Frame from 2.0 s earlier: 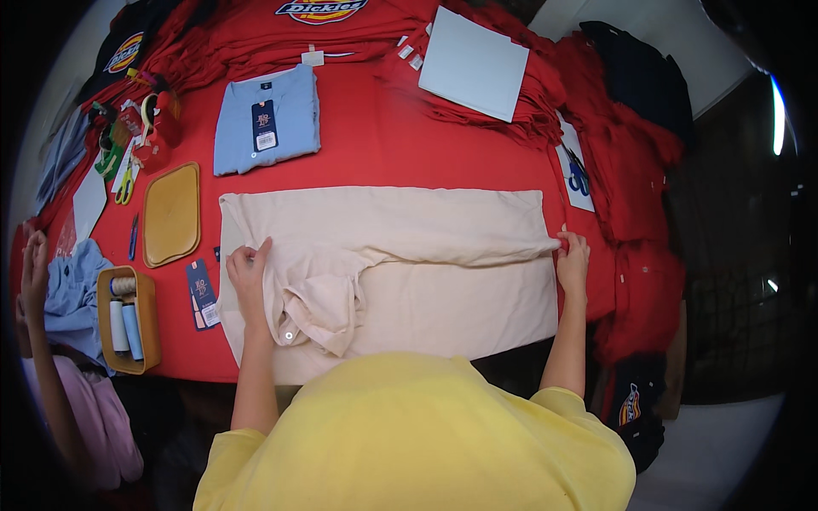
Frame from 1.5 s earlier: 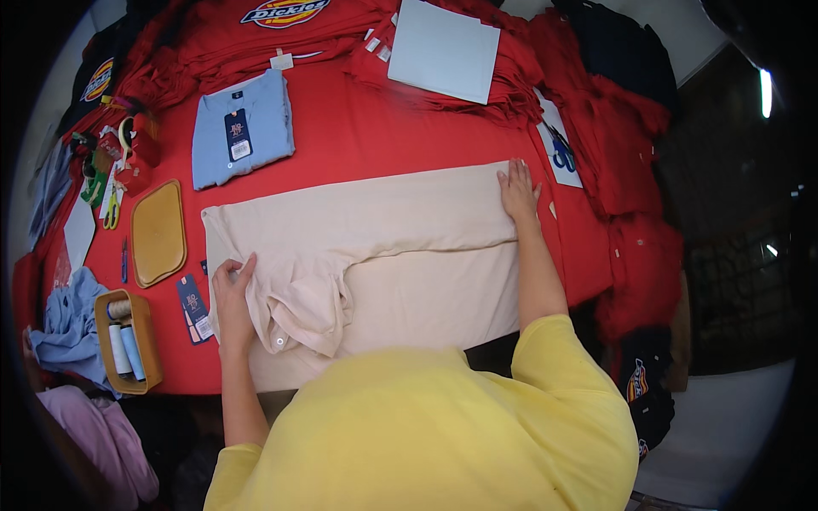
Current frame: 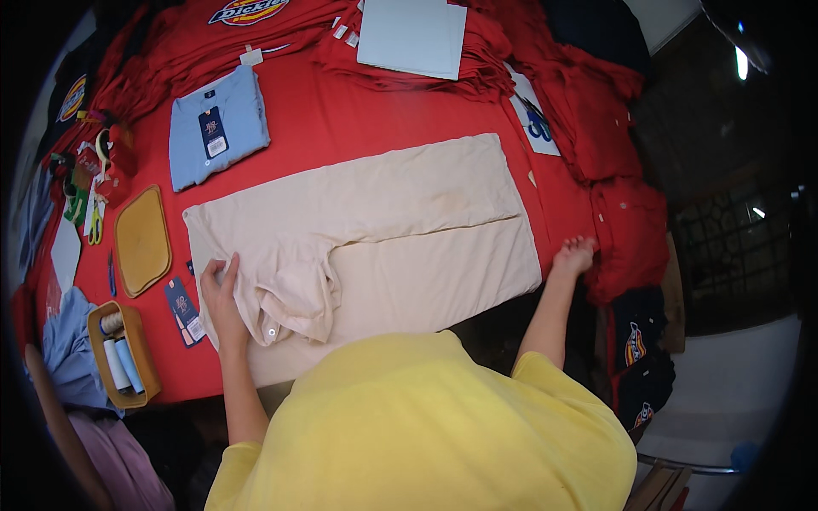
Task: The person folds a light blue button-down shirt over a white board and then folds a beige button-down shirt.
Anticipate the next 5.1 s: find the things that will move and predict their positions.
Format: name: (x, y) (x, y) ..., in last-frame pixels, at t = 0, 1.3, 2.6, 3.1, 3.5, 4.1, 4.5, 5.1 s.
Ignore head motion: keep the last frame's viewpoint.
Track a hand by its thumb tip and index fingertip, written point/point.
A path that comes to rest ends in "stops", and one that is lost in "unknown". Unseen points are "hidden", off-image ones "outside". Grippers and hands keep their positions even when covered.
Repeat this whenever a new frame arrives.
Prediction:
beige button-down shirt: (364, 249) (361, 259) (355, 252) (342, 263) (301, 244) (355, 225) (366, 213) (362, 215)
left hand: (239, 284)/(235, 255) (243, 278)/(237, 251) (264, 281)/(224, 253) (206, 252)/(230, 253) (196, 245)/(224, 252) (234, 248)/(225, 237) (211, 236)/(205, 235) (210, 239)/(202, 242)
right hand: (593, 236)/(583, 231) (604, 264)/(589, 253) (358, 330)/(351, 338) (341, 376)/(345, 369) (331, 164)/(275, 193) (487, 296)/(493, 288) (522, 139)/(521, 141) (462, 170)/(471, 152)

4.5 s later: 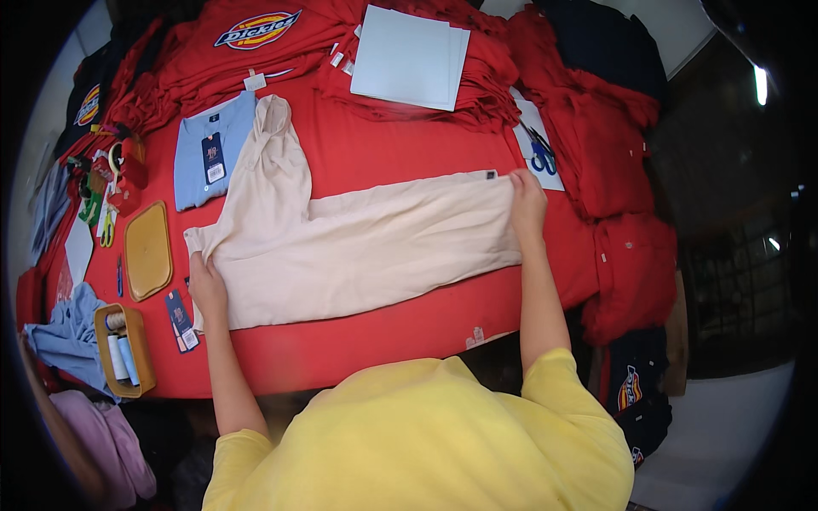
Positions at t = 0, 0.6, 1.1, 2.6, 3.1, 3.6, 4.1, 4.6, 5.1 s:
beige button-down shirt: (348, 249) (346, 249) (320, 249) (332, 248) (345, 247) (344, 248) (309, 256) (312, 257) (317, 256)
left hand: (207, 258)/(203, 255) (206, 260)/(200, 262) (211, 265)/(198, 254) (210, 279)/(217, 274) (338, 257)/(324, 225) (407, 260)/(402, 228) (354, 241)/(346, 214) (378, 264)/(374, 237) (428, 292)/(433, 259)
right hand: (515, 174)/(515, 175) (452, 206)/(463, 186) (400, 170)/(400, 147) (428, 222)/(415, 212) (420, 250)/(414, 231) (500, 220)/(511, 211) (394, 252)/(384, 243) (411, 181)/(421, 178) (430, 242)/(436, 234)

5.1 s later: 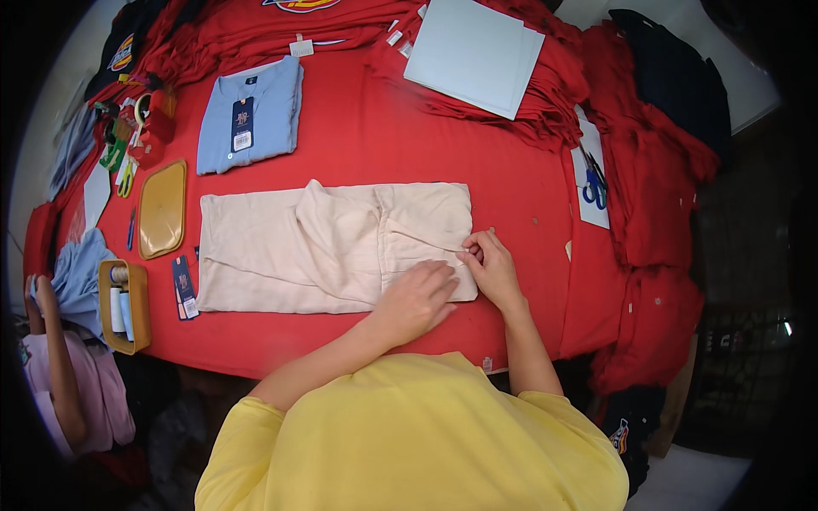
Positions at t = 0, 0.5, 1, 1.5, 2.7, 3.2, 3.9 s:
beige button-down shirt: (337, 248) (333, 245) (332, 248) (283, 252) (372, 238) (387, 230) (390, 223)
left hand: (447, 311)/(460, 279) (419, 279)/(437, 252) (458, 316)/(462, 259) (373, 236)/(362, 216) (340, 294)/(326, 269) (320, 273)/(305, 260) (349, 286)/(349, 286)
right hand: (461, 257)/(470, 249) (475, 202)/(471, 195) (466, 231)/(453, 231) (393, 276)/(368, 245) (378, 214)/(388, 174) (337, 251)/(329, 210) (457, 268)/(461, 269)

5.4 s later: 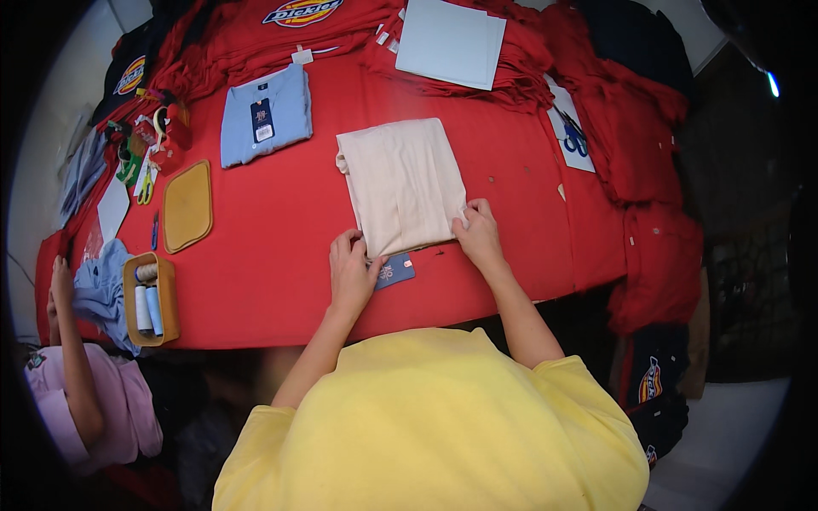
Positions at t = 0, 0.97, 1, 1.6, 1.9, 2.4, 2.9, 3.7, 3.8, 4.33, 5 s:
beige button-down shirt: (403, 187) (408, 186) (411, 185) (441, 212) (434, 211) (442, 197) (436, 205) (435, 214) (423, 213) (393, 209) (392, 210)
left hand: (383, 260)/(367, 247) (344, 238)/(350, 216) (335, 227)/(342, 204) (376, 149)/(376, 147) (376, 153)/(375, 151) (538, 318)/(529, 343) (581, 402)/(591, 468) (407, 256)/(394, 244) (382, 237)/(368, 230) (342, 207)/(324, 198) (343, 204)/(325, 196)
right hand: (451, 219)/(466, 219) (484, 183)/(471, 165) (492, 177)/(480, 157) (473, 132)/(471, 134) (460, 139)/(466, 141) (444, 192)/(446, 178) (447, 157)/(444, 136) (470, 174)/(475, 163) (471, 185)/(480, 173) (457, 200)/(459, 191) (456, 204)/(447, 192)

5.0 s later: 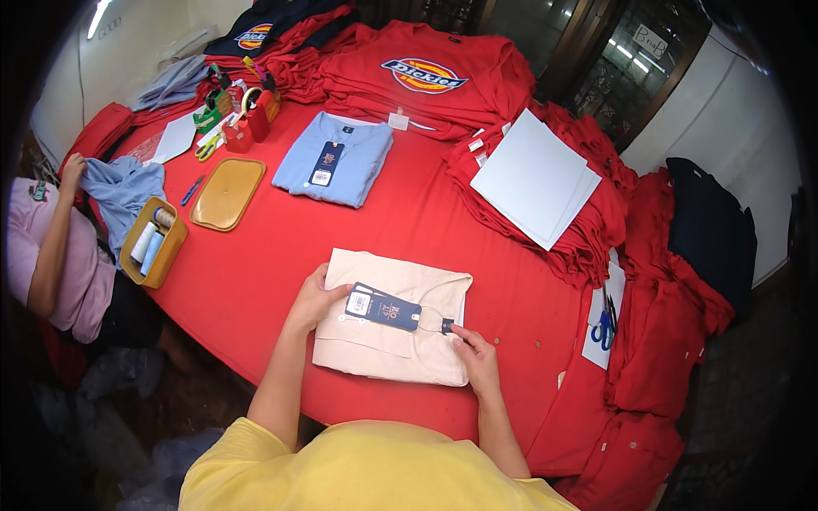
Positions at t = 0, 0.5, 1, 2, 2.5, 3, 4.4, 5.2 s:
beige button-down shirt: (392, 317) (382, 313) (339, 145) (336, 153) stops
left hand: (352, 286)/(343, 267) (330, 293)/(327, 265) (299, 169)/(284, 161) (251, 356)/(244, 340) (356, 500)/(350, 495) (396, 508)/(390, 504) outside (277, 366)/(275, 353)
right hand: (453, 343)/(452, 328) (443, 335)/(443, 310) (385, 98)/(367, 98) outside (368, 415)/(357, 384) (369, 406)/(358, 379) (367, 407)/(358, 381) (382, 401)/(375, 382)

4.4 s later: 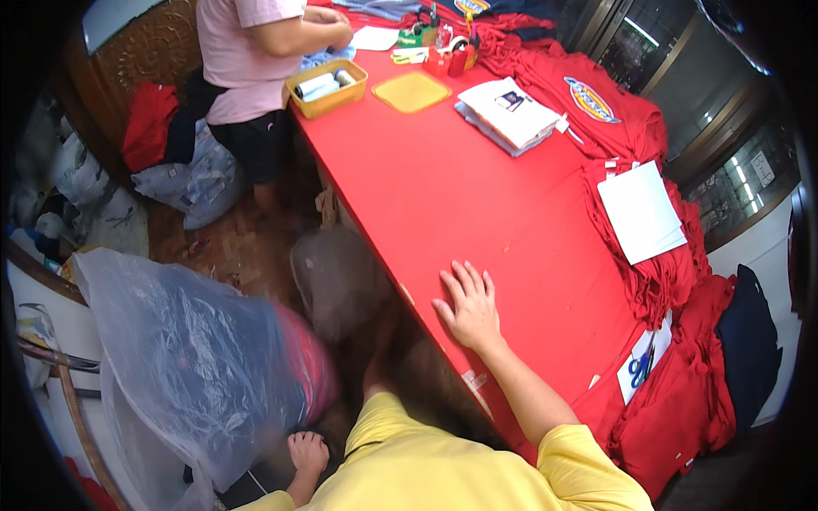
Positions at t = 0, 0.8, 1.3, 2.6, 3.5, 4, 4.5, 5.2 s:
light blue button-down shirt: (326, 56) (326, 56) (326, 56) (477, 219) (434, 278) (463, 336) (410, 409) (398, 483)
left hand: (322, 443)/(320, 439) (392, 218)/(396, 209) (359, 120)/(360, 112) (494, 138)/(517, 146) (475, 224)/(481, 204) (431, 270)/(441, 260) (389, 338)/(422, 327) (388, 364)/(434, 353)
right hand: (438, 302)/(447, 273) (454, 303)/(462, 281) (507, 270)/(506, 262) (530, 233)/(561, 223) (437, 330)/(446, 323) (528, 372)/(547, 362) outside/(597, 509) outside

